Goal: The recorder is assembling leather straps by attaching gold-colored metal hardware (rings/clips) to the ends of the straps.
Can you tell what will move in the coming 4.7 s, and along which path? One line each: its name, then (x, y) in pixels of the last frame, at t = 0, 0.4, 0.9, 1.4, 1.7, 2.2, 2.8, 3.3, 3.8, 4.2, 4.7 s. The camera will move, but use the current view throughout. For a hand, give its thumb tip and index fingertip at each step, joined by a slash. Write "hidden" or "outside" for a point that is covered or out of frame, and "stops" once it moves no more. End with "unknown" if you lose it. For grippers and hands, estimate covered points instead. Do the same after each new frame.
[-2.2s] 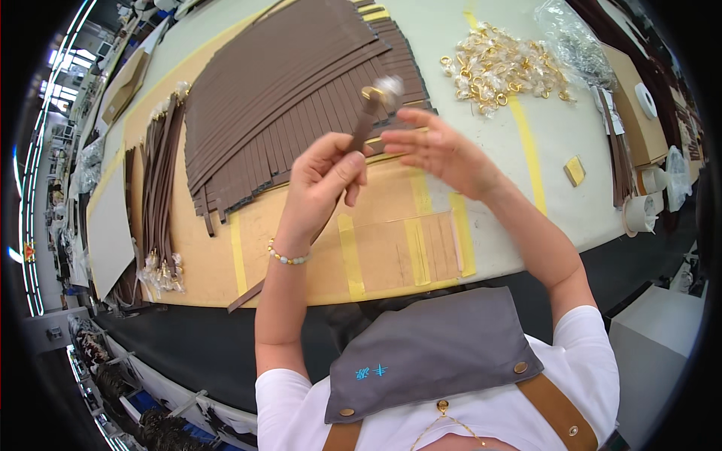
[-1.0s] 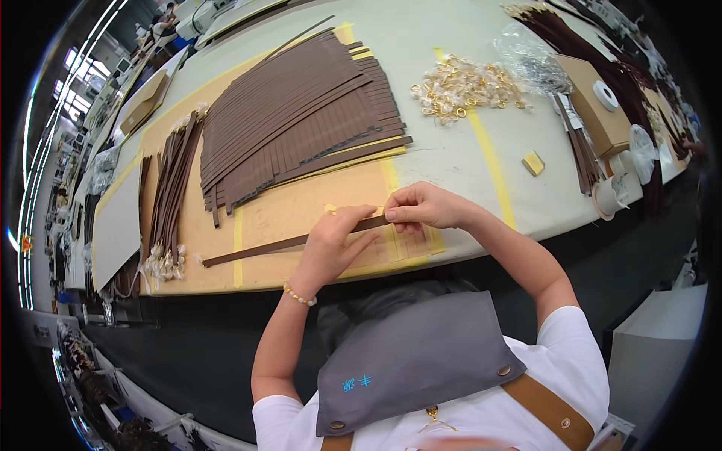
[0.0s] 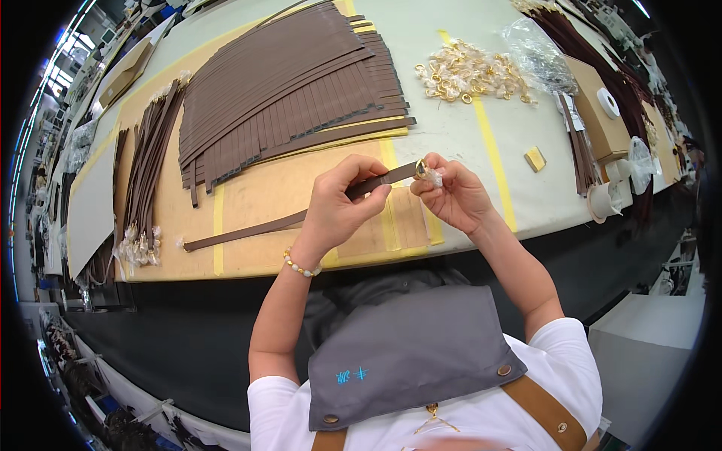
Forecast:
brown leather strap with gold clasp: (305, 216) (311, 223) (314, 229) (317, 236) (319, 233) (318, 242) stops
gold clasp in plastic wrap: (428, 173) (429, 199) (418, 205) (417, 217) (418, 225) (421, 227) (418, 224) (418, 223) (423, 227) (421, 234) (422, 235)
left hand: (384, 188)/(381, 175) (394, 213)/(393, 198) (400, 217)/(398, 202) (403, 227)/(401, 212) (404, 233)/(402, 217) (408, 241)/(408, 226) (404, 238)/(398, 225) (404, 238)/(399, 225) (403, 243)/(402, 229) (398, 249)/(399, 236) (385, 253)/(401, 227)
right hand: (439, 170)/(433, 163) (421, 187)/(413, 189) (424, 197)/(410, 188) (422, 219)/(414, 205) (430, 219)/(418, 209) (412, 237)/(413, 236) (412, 229)/(417, 235) (411, 230)/(415, 235) (411, 233)/(414, 238) (408, 242)/(415, 250) (403, 244)/(411, 254)

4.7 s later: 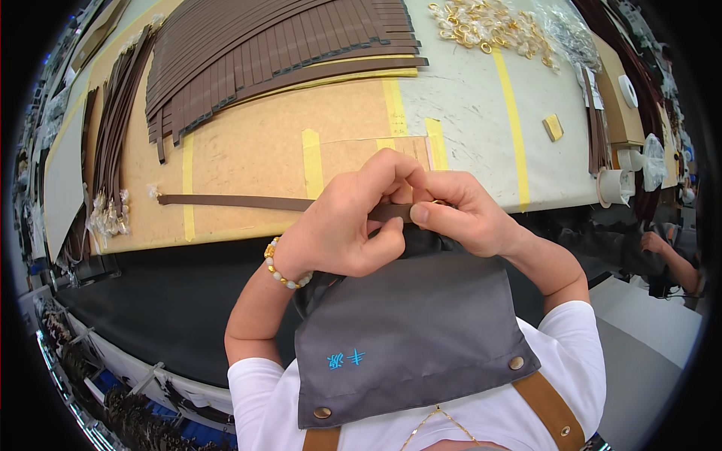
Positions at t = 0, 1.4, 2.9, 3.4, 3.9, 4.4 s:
brown leather strap with gold clasp: (298, 204) (284, 190) (133, 108) (126, 102) stops
bundle of brown straps with clasps: (115, 122) (115, 122) (115, 122) (121, 117) (119, 116) (110, 108)
brown leather strap: hidden hidden outside outside outside (197, 21)
left hand: (390, 223)/(414, 193) (382, 223)/(376, 215) (112, 170)/(103, 167) (140, 80)/(145, 64) (135, 80)/(140, 65) (108, 68)/(104, 53)
right hand: (414, 212)/(422, 225) (426, 229)/(434, 210) outside outside outside (232, 7)/(238, 9)

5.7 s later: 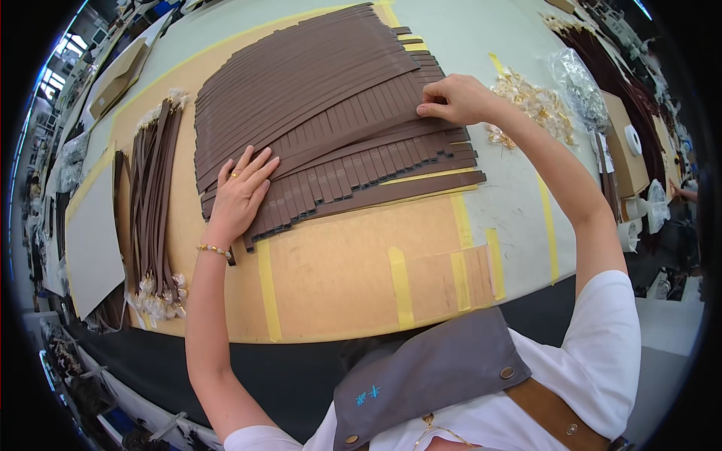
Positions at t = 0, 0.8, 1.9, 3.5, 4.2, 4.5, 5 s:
brown leather strap: (338, 140) (348, 180) hidden hidden hidden hidden hidden
bunch of brown leather straps: (341, 147) (347, 187) (358, 224) (373, 271) (391, 276) (393, 267) (406, 268)
left hand: (265, 181)/(275, 159) (265, 228)/(269, 201) (416, 244)/(408, 182) (406, 281)/(402, 226) (323, 298)/(294, 254) (340, 272)/(313, 229) (362, 280)/(341, 230)
right hand: (420, 108)/(436, 105) (437, 148)/(444, 135) (463, 195)/(472, 192) (475, 277)/(476, 273) (488, 234)/(500, 212) (424, 194)/(434, 181) (384, 141)/(395, 134)

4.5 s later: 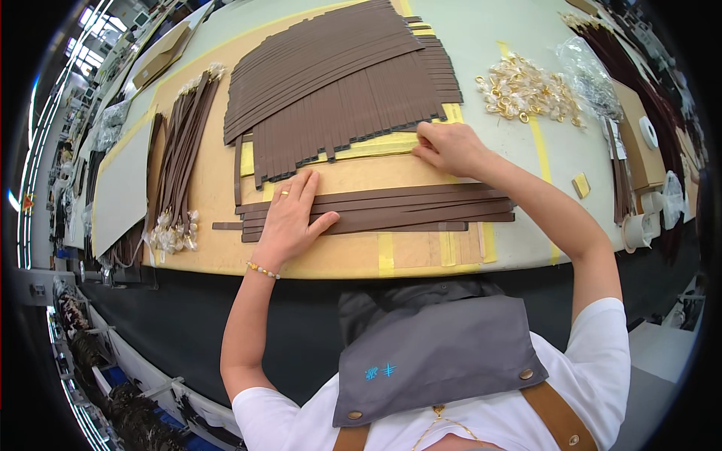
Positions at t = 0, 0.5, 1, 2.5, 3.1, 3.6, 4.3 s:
bunch of brown leather straps: (378, 209) (390, 208) (371, 167) (381, 137) stops
brown leather strap: (344, 229) (353, 228) (337, 190) (353, 184) (369, 179) (372, 181) (370, 194)
gold clasp in plastic wrap: hidden hidden (492, 110) (472, 140) (458, 169) (463, 179) (464, 187)
left hand: (332, 214)/(313, 173) (351, 223)/(336, 173) (334, 177)/(320, 137) (448, 153)/(445, 141) (450, 171)/(449, 158) (453, 181)/(456, 167) (454, 192)/(451, 177)
right hand: (417, 151)/(428, 141) (386, 106)/(398, 101) (491, 119)/(493, 109) (482, 129)/(476, 128) (471, 163)/(462, 151) (476, 164)/(462, 161) (464, 178)/(469, 186)

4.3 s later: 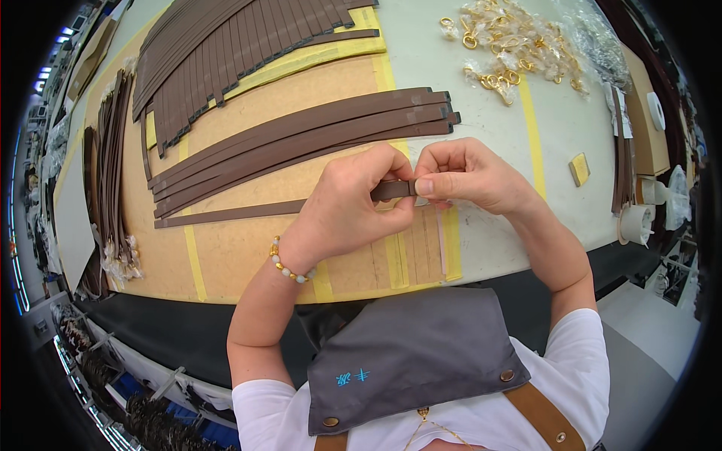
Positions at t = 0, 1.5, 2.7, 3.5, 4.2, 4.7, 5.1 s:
brown leather strap: (291, 207) (294, 210) (306, 228) stops
gold clasp in plastic wrap: (422, 187) (436, 183) (464, 216) stops
brown leather strap: (296, 152) (296, 152) (298, 157) (295, 189) (297, 189) (297, 195) (295, 203)
gold clasp in plastic wrap: hidden (469, 74) (483, 77) (456, 140) (424, 169) (428, 180) (430, 174)
left hand: (405, 198)/(400, 180) (403, 206)/(404, 178) (396, 139)/(390, 124) (404, 156)/(406, 131) (407, 179)/(407, 160) (416, 194)/(418, 178) (410, 190)/(402, 174)
right hand: (419, 187)/(428, 191) (422, 190)/(427, 196) (494, 86)/(495, 77) (462, 121)/(448, 125) (453, 159)/(430, 148) (423, 188)/(423, 188) (422, 182)/(431, 185)

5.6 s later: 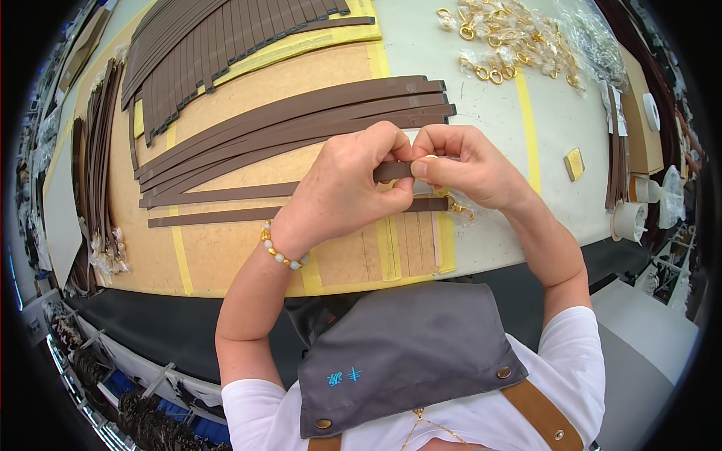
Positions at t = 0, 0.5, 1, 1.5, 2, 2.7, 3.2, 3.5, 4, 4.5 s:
brown leather strap: (282, 189) (285, 187) (284, 185) (294, 193) (301, 199) stops
gold clasp in plastic wrap: (428, 159) (437, 166) (436, 162) (451, 173) (460, 190) stops
brown leather strap: hidden hidden hidden (296, 134) (297, 139) (274, 160) (296, 159) (293, 167) stops
gold clasp in plastic wrap: (475, 70) (475, 70) (475, 70) (475, 70) (474, 68) (462, 93) (464, 105) (465, 114) (439, 143) (438, 151)
left hand: (405, 176)/(397, 159) (409, 184)/(409, 168) (410, 180)/(409, 164) (402, 185)/(419, 158) (414, 131)/(409, 118) (406, 120)/(405, 95) (427, 129)/(418, 100) (427, 131)/(421, 107) (422, 150)/(423, 133) (423, 167)/(420, 147)
right hand: (415, 167)/(421, 172) (420, 171)/(425, 179) (417, 173)/(418, 185) (419, 184)/(429, 193) (472, 77)/(476, 67) (482, 69)/(462, 79) (479, 89)/(463, 87) (481, 111)/(459, 97) (467, 131)/(444, 122) (428, 157)/(432, 159)

